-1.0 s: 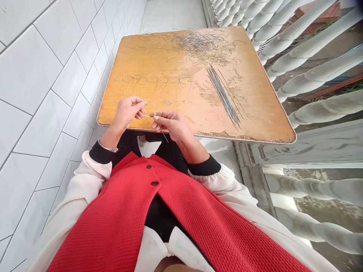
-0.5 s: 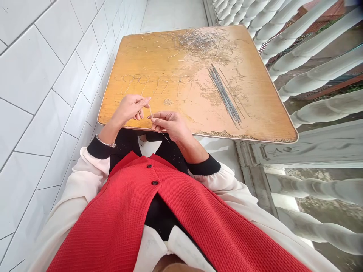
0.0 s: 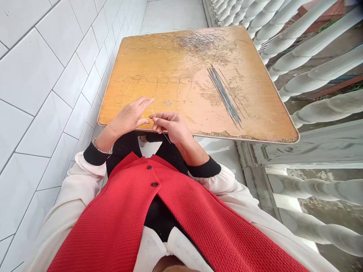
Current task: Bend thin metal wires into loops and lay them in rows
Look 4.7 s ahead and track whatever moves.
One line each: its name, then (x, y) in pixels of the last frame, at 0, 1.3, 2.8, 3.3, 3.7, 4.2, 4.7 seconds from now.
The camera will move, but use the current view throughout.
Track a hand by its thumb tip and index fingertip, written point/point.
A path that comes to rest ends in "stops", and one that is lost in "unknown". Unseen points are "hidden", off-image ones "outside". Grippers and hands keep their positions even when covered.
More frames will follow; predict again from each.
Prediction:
left hand: (146, 119)/(155, 101) (152, 117)/(150, 119) (147, 114)/(142, 118) (144, 116)/(138, 119) (147, 118)/(142, 121) (150, 118)/(147, 119) (148, 115)/(148, 115)
right hand: (150, 120)/(150, 119) (150, 112)/(154, 118) (152, 109)/(156, 120) (149, 113)/(150, 112) (157, 107)/(151, 107) (158, 105)/(153, 104) (152, 115)/(152, 114)

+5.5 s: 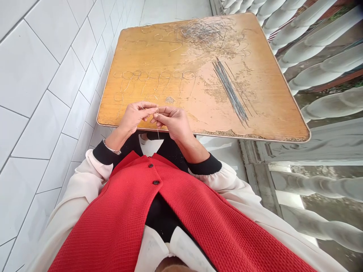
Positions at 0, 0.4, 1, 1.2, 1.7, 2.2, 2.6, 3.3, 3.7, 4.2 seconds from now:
thin metal wire loop: (156, 113) (157, 113) (153, 111) (150, 107) (150, 105) (151, 104) (152, 103) (148, 104) stops
left hand: (158, 109)/(157, 108) (155, 108)/(151, 111) (155, 108)/(152, 110) (152, 103)/(148, 109) (152, 98)/(149, 107) (149, 100)/(152, 107) (149, 102)/(151, 108) (145, 103)/(148, 108) (143, 103)/(146, 108) (148, 105)/(149, 110)
right hand: (150, 115)/(152, 115) (150, 114)/(155, 118) (149, 117)/(153, 120) (145, 128)/(148, 129) (146, 129)/(147, 130) (147, 130)/(148, 130) (148, 129)/(149, 130) stops

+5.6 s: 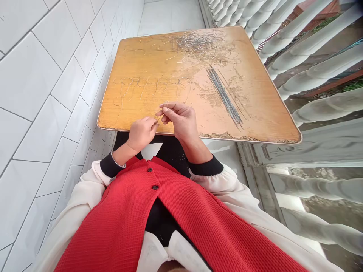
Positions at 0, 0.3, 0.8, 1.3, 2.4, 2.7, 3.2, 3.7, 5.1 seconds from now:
thin metal wire loop: (159, 118) (159, 115) (155, 116) (155, 118) (156, 117) (155, 116) (157, 116) (156, 116) (138, 106)
left hand: (155, 124)/(155, 126) (160, 117)/(154, 112) (153, 107)/(150, 113) (152, 108)/(149, 114) (151, 108)/(148, 113) (150, 105)/(148, 112) (151, 112)/(152, 116) (149, 108)/(148, 113) (135, 116)/(134, 117)
right hand: (161, 105)/(158, 107) (158, 105)/(158, 109) (154, 113)/(157, 119) (153, 115)/(158, 123) (154, 109)/(153, 111) (154, 109)/(153, 114) (155, 106)/(155, 112) (155, 110)/(154, 115) (140, 105)/(143, 111)

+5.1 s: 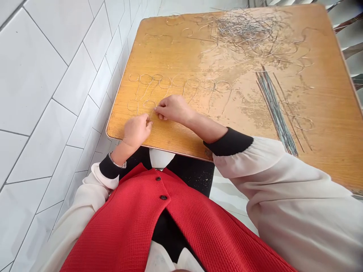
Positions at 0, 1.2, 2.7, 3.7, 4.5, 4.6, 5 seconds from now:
thin metal wire loop: (154, 110) (149, 123) (150, 123) (153, 115) (152, 113) stops
left hand: (149, 122)/(148, 122) (141, 123)/(154, 118) (137, 122)/(145, 118) (139, 124)/(140, 118) (142, 108)/(139, 111) (140, 108)/(138, 111) (139, 106)/(138, 110)
right hand: (157, 109)/(160, 117) (155, 152)/(144, 148) (155, 148)/(146, 143) (161, 115)/(155, 110) (155, 108)/(152, 110) (155, 109)/(151, 110) (152, 107)/(150, 109)

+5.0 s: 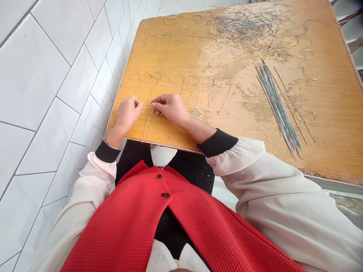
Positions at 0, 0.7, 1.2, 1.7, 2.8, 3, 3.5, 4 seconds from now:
thin metal wire loop: (138, 106) (139, 112) (138, 114) (133, 108) stops
left hand: (140, 104)/(139, 108) (141, 104)/(145, 102) (139, 107)/(140, 104) (141, 126)/(143, 122) (137, 126)/(137, 115) (136, 124)/(139, 114) (141, 124)/(144, 115) (131, 124)/(135, 121)
right hand: (153, 105)/(150, 107) (154, 103)/(151, 103) (157, 101)/(152, 101) (152, 119)/(149, 120) (146, 128)/(147, 127) (143, 128)/(144, 127) (151, 137)/(146, 135) (244, 97)/(237, 94)

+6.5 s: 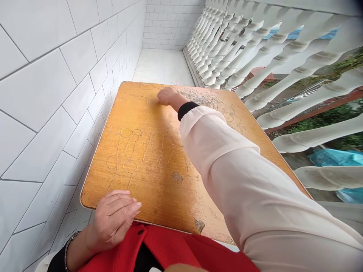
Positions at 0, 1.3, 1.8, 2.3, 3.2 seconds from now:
thin curved metal wire: (157, 101) (164, 211) (161, 212) (166, 221) (160, 210)
left hand: (132, 209)/(141, 206) (144, 177)/(142, 185) (146, 189)/(145, 192) (147, 200)/(144, 200) (143, 205)/(157, 183)
right hand: (156, 99)/(158, 101) (156, 259)/(149, 225) (155, 242)/(144, 218) (170, 249)/(152, 222) (159, 239)/(153, 224)

